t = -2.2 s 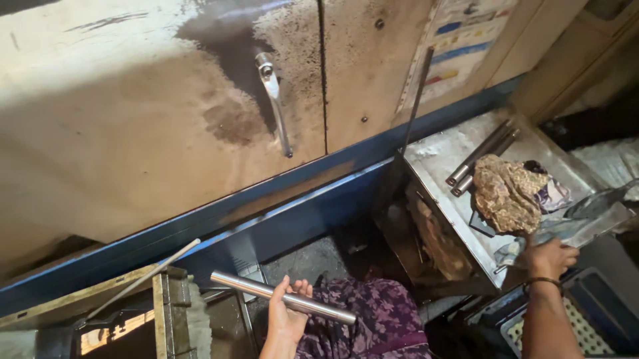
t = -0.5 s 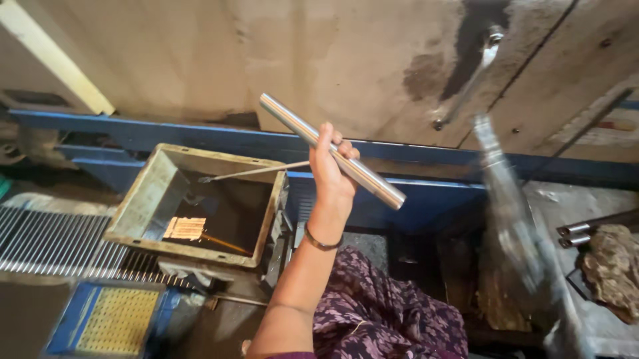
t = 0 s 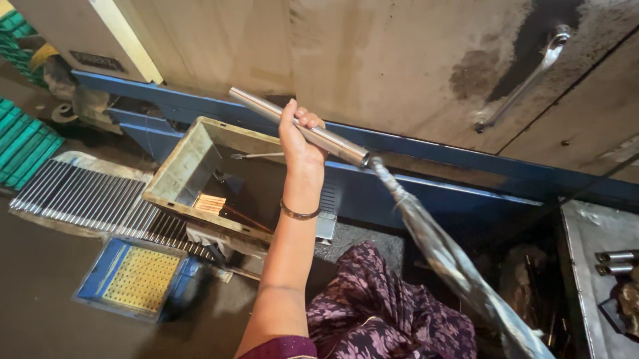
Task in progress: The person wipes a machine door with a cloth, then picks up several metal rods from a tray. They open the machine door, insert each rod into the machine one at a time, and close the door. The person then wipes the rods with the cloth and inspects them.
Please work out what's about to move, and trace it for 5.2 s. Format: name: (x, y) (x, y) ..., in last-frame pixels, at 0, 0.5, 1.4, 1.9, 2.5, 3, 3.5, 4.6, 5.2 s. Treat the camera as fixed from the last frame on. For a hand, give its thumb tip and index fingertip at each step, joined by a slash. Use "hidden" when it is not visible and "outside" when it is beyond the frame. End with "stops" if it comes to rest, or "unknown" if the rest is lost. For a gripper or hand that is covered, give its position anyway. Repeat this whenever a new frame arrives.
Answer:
shiny steel tube: (302, 127) (309, 131) (433, 241) (435, 277) (429, 262) (414, 281) (411, 283) (372, 277) (413, 241)
cleaning rod with grey cloth: hidden (457, 278) (508, 355) (498, 351) (413, 314) (369, 326) (525, 220) outside outside
left hand: (291, 99)/(296, 114) (313, 109)/(310, 114) (434, 211)/(429, 224) (438, 240)/(431, 255) (453, 245)/(441, 255) (433, 266)/(428, 276) (428, 278)/(424, 286) (393, 262)/(388, 268) (434, 245)/(421, 237)

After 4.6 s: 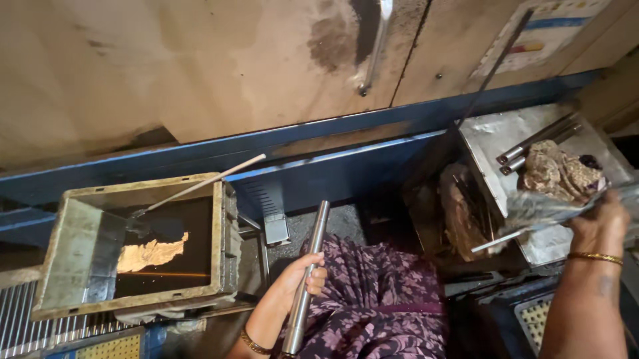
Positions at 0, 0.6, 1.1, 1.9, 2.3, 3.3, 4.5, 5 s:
shiny steel tube: (307, 279) (328, 230) (341, 207) (323, 252) (328, 263) (316, 262) (357, 243) (365, 252)
cleaning rod with grey cloth: (554, 211) (564, 225) (564, 217) stops
left hand: (321, 255)/(319, 263) (347, 226)/(334, 222) (349, 225)/(339, 212) (345, 241)/(333, 238) (349, 251)/(345, 246) (312, 278)/(307, 257) (347, 204)/(349, 223) (355, 222)/(365, 234)
right hand: (611, 184)/(589, 182) (548, 213)/(586, 205) (531, 199)/(560, 188) (318, 289)/(309, 270) (316, 287)/(309, 265) (322, 270)/(320, 249) (375, 295)/(376, 264) (364, 268)/(361, 248)

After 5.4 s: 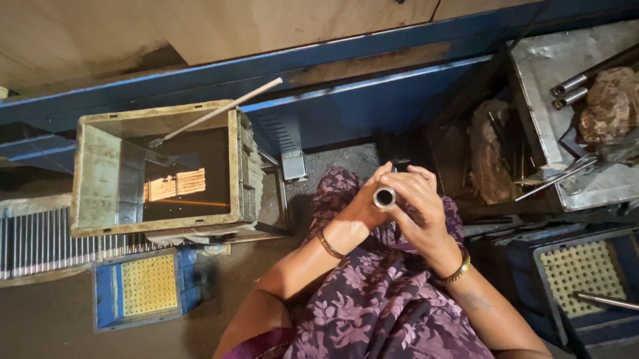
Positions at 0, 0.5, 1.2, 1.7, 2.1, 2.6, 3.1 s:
shiny steel tube: (386, 191) (404, 192) (533, 161) (539, 152) (522, 146) (395, 204) (416, 196)
small dark metal gauge: (571, 140) (571, 140) (571, 140) (560, 139) (478, 166) (378, 200) (359, 178)
left hand: (391, 162)/(406, 170) (404, 164)/(411, 180) (414, 217)/(411, 210) (393, 211)/(390, 203) (398, 212)/(396, 207) (372, 180)/(391, 189) (353, 149)/(366, 165)
right hand: (381, 205)/(384, 181) (424, 178)/(418, 160) (519, 174)/(536, 158) (530, 158)/(542, 145) (517, 153)/(526, 145) (402, 209)/(399, 196) (410, 218)/(423, 199)

